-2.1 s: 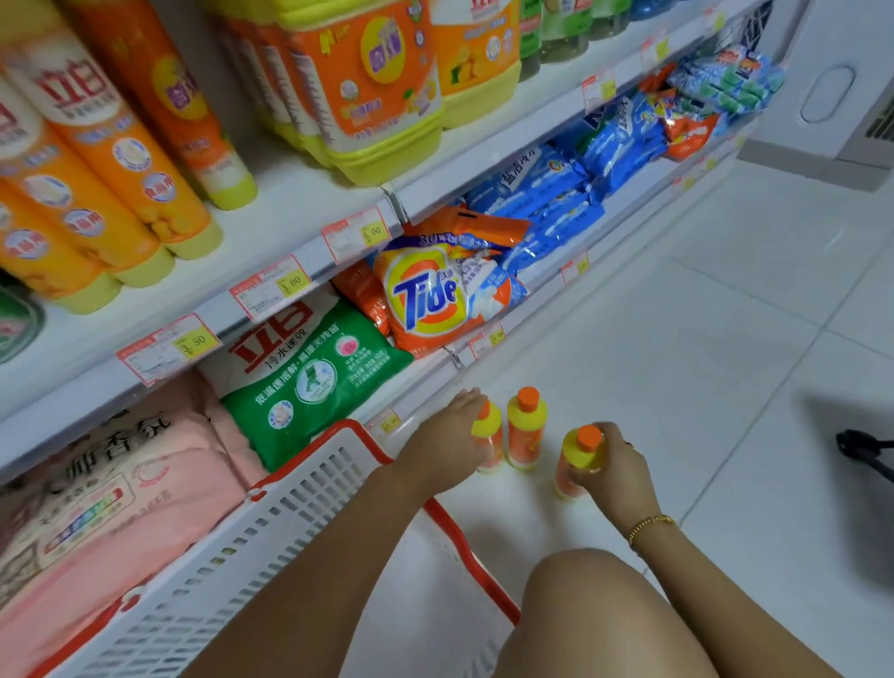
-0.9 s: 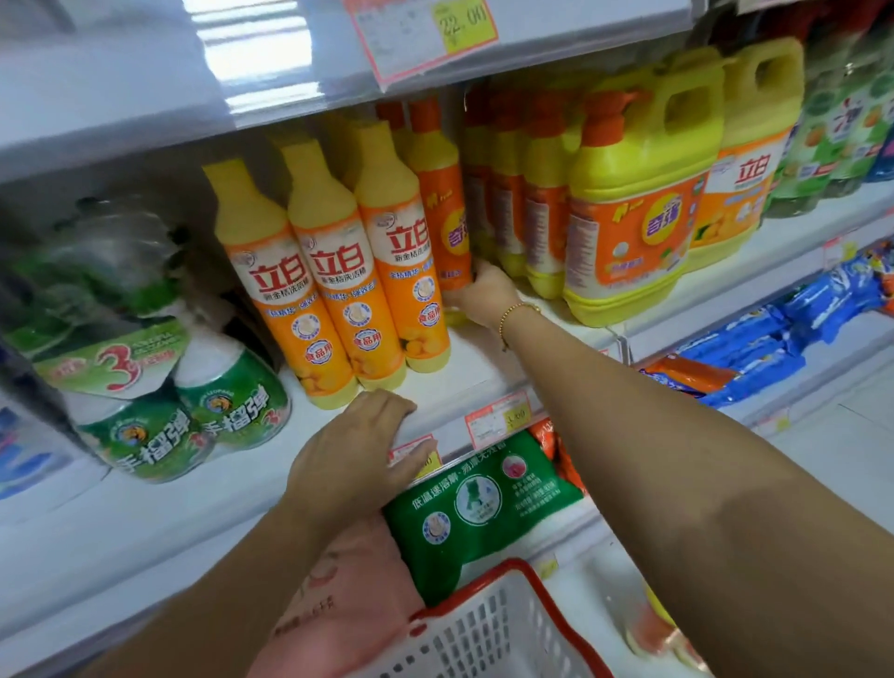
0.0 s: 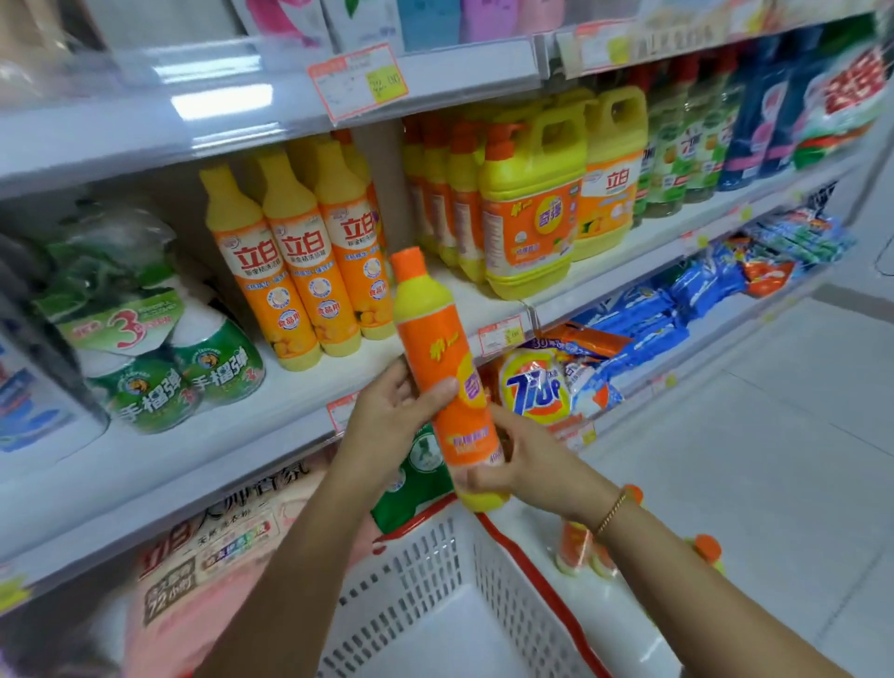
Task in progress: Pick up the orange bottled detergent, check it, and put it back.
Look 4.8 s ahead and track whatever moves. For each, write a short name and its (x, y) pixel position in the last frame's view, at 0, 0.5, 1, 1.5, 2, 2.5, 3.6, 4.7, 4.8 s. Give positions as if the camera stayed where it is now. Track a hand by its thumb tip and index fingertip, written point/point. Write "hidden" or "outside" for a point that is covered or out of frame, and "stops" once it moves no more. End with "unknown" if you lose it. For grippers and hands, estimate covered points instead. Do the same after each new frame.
orange detergent bottle with orange cap: (447, 380) (398, 375) (420, 371) (425, 375) (455, 405) (610, 403) (678, 522) hidden hidden
left hand: (457, 382)/(446, 349) (383, 357)/(377, 340) (419, 374)/(401, 342) (438, 380)/(398, 347) (416, 378)/(428, 368) (630, 460)/(617, 400) (604, 526)/(589, 470) (368, 379)/(353, 366) (370, 380)/(354, 365)
right hand: (453, 479)/(451, 424) (459, 466)/(488, 397) (496, 430)/(495, 393) (514, 433)/(497, 392) (527, 448)/(510, 392) (594, 415)/(602, 356) (683, 536)/(679, 497) (383, 266)/(396, 249) (375, 263)/(384, 245)

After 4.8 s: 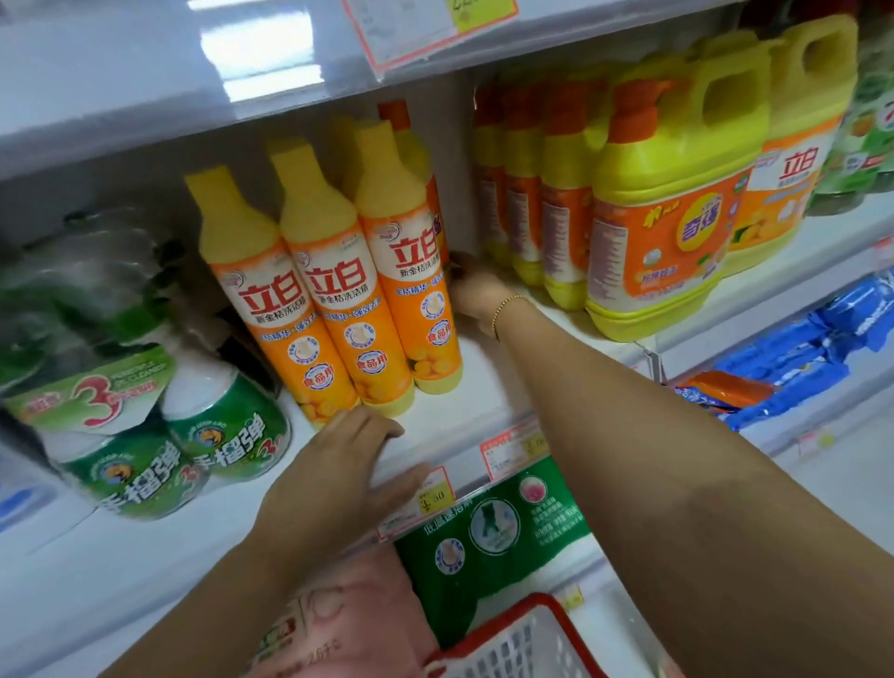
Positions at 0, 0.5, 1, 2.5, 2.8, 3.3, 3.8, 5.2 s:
orange detergent bottle with orange cap: (423, 196) (485, 216) (643, 513) outside outside outside outside outside
orange detergent bottle with yellow cap: (411, 263) (411, 263) (411, 263) (411, 263) (411, 263) (411, 263) (411, 263) (487, 596)
left hand: (427, 470)/(404, 433) (429, 468)/(402, 438) (456, 459)/(453, 443) outside outside outside (385, 519)/(362, 468) (528, 676)/(487, 569)
right hand: (433, 285)/(446, 260) (465, 297)/(474, 283) (606, 642)/(572, 589) outside outside outside (524, 439)/(534, 418) outside/(507, 626)

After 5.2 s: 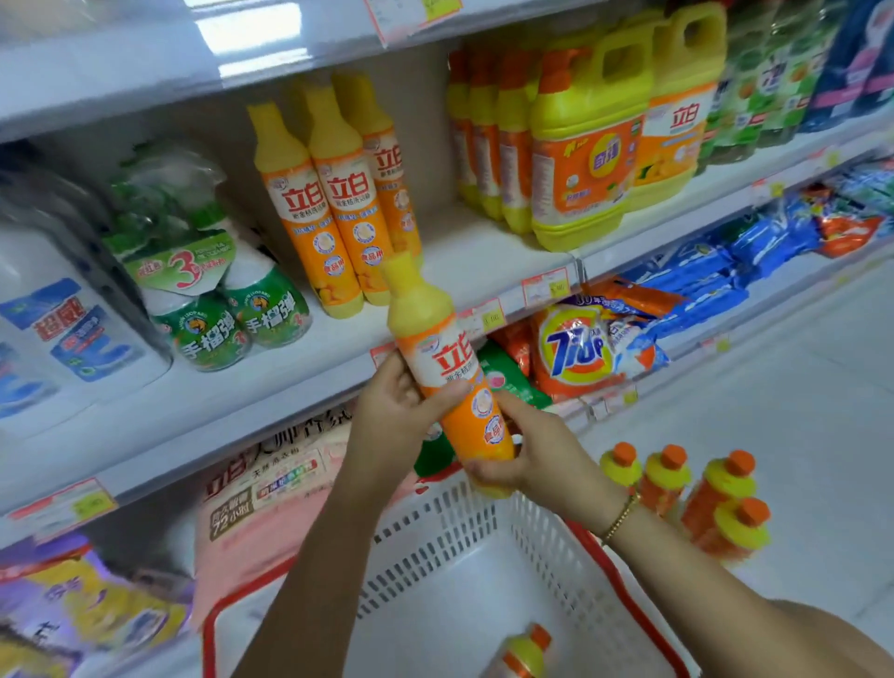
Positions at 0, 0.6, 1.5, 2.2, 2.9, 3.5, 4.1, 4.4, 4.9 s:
orange detergent bottle with yellow cap: (450, 377) (426, 343) (440, 338) (481, 364) (683, 399) (667, 551) (652, 543) (652, 551) (652, 551)
left hand: (468, 387)/(448, 348) (416, 339)/(402, 311) (453, 367)/(415, 303) (450, 350)/(455, 342) (678, 435)/(639, 378) (641, 501)/(633, 441) (544, 379)/(543, 355) (370, 355)/(353, 334) (363, 347)/(344, 348)
right hand: (454, 470)/(463, 400) (502, 442)/(505, 374) (539, 403)/(492, 371) (546, 392)/(515, 390) (681, 428)/(690, 360) (662, 551)/(671, 526) (642, 503)/(637, 471) (485, 311)/(489, 280) (380, 238)/(399, 223)

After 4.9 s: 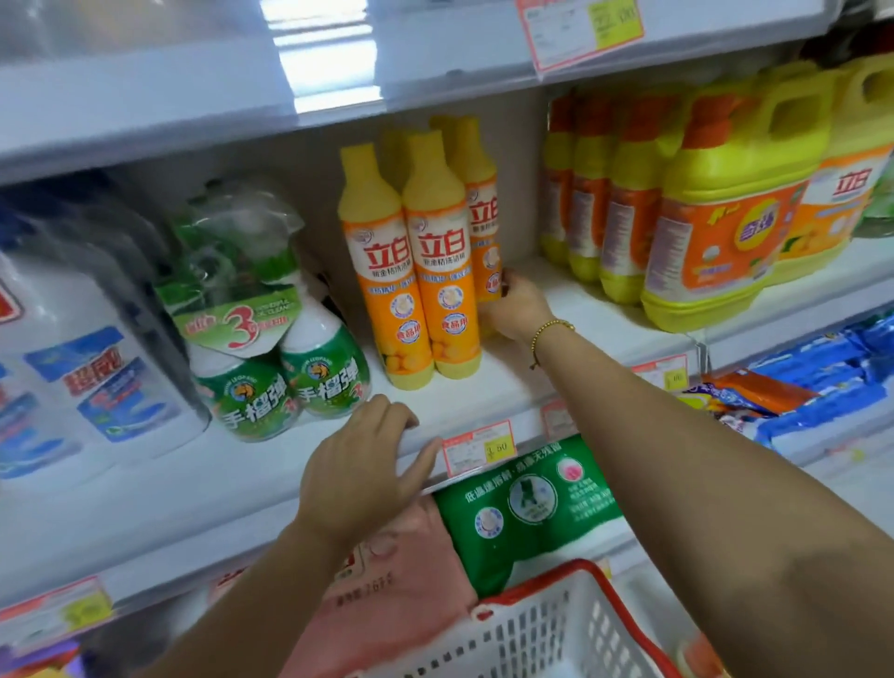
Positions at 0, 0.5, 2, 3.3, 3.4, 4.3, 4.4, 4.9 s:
orange detergent bottle with yellow cap: (479, 224) (588, 243) (396, 493) (620, 558) (568, 540) (679, 629) outside outside
left hand: (434, 440)/(409, 435) (440, 448)/(411, 435) (355, 476)/(340, 374) (646, 612)/(594, 437) (561, 524)/(511, 392) (630, 519)/(608, 487) (816, 641)/(747, 536) outside
right hand: (459, 301)/(479, 284) (525, 290)/(537, 300) (490, 551)/(418, 544) (700, 591)/(638, 515) (718, 665)/(665, 509) outside/(776, 592) outside/(866, 549) outside

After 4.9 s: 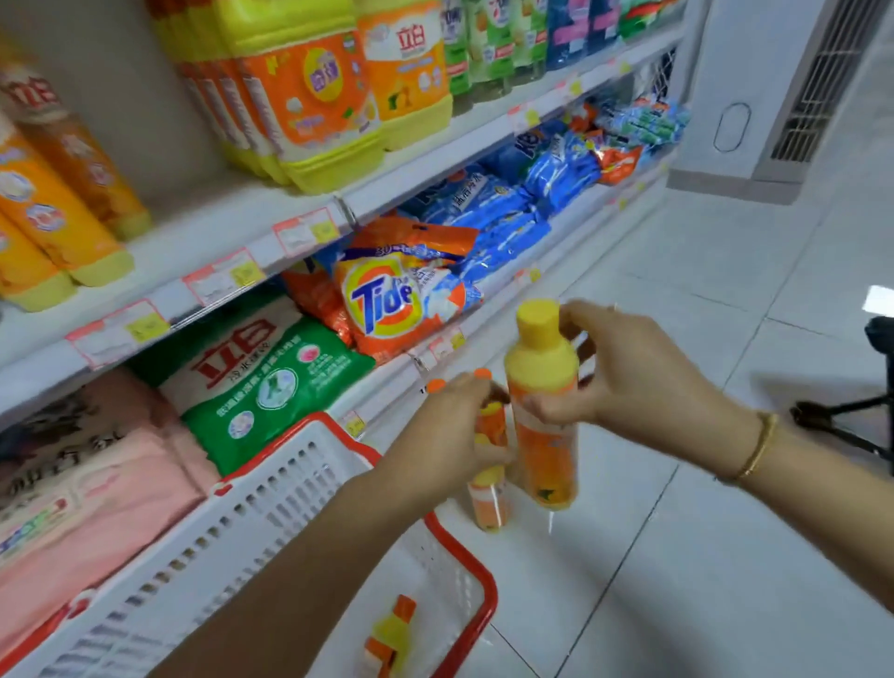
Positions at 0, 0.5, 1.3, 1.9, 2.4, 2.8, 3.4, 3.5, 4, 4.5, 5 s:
orange detergent bottle with yellow cap: (543, 405) (549, 503) (529, 508) stops
orange detergent bottle with yellow cap: (42, 203) (42, 203) (42, 203) (2, 148) (15, 120) (61, 255) outside outside outside outside outside
left hand: (522, 448)/(512, 387) (491, 486)/(495, 441) (172, 276)/(161, 270) (12, 335)/(6, 357) (13, 325)/outside (74, 275)/(42, 220) outside outside outside outside outside
right hand: (522, 404)/(543, 345) (536, 505)/(552, 467) (387, 394)/(410, 389) (27, 265)/(55, 223) outside/(17, 223) (112, 385)/(101, 330) (91, 334)/(98, 218) (85, 313)/(103, 202) (99, 212)/(103, 193) (58, 205)/(62, 254) outside

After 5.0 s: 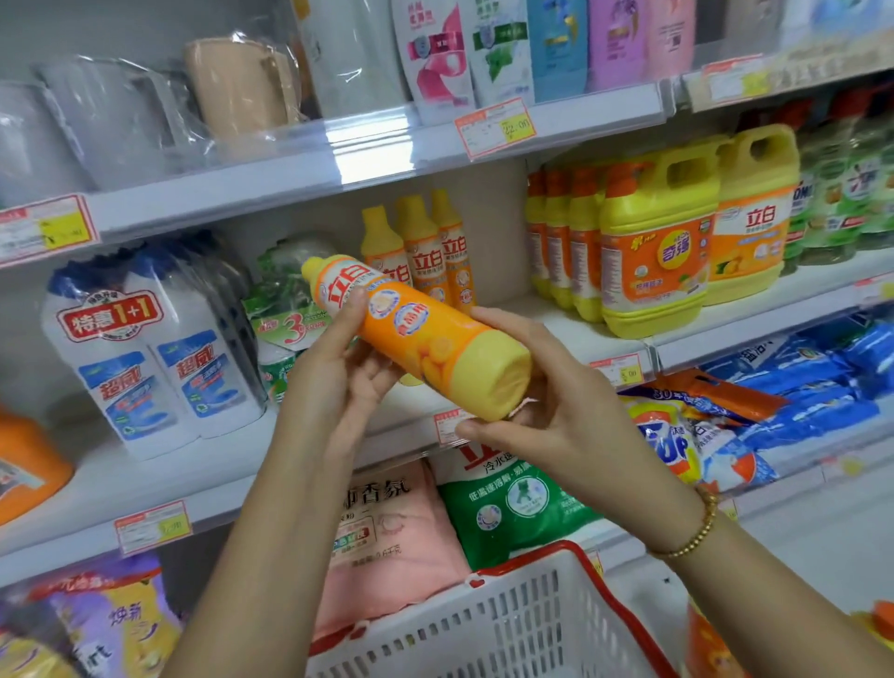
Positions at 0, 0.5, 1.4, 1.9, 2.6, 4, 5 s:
orange detergent bottle with yellow cap: (416, 335) (441, 348) outside outside outside hidden hidden
orange detergent bottle with yellow cap: (453, 252) (453, 252) (453, 252) (453, 252) (453, 252) (478, 247) (569, 400)
left hand: (367, 292)/(386, 298) (411, 322)/(420, 319) outside outside outside (436, 393)/(398, 413) (586, 434)/(579, 382)
right hand: (454, 432)/(466, 313) (492, 382)/(506, 380) outside outside outside (470, 308)/(490, 296) (561, 524)/(552, 472)

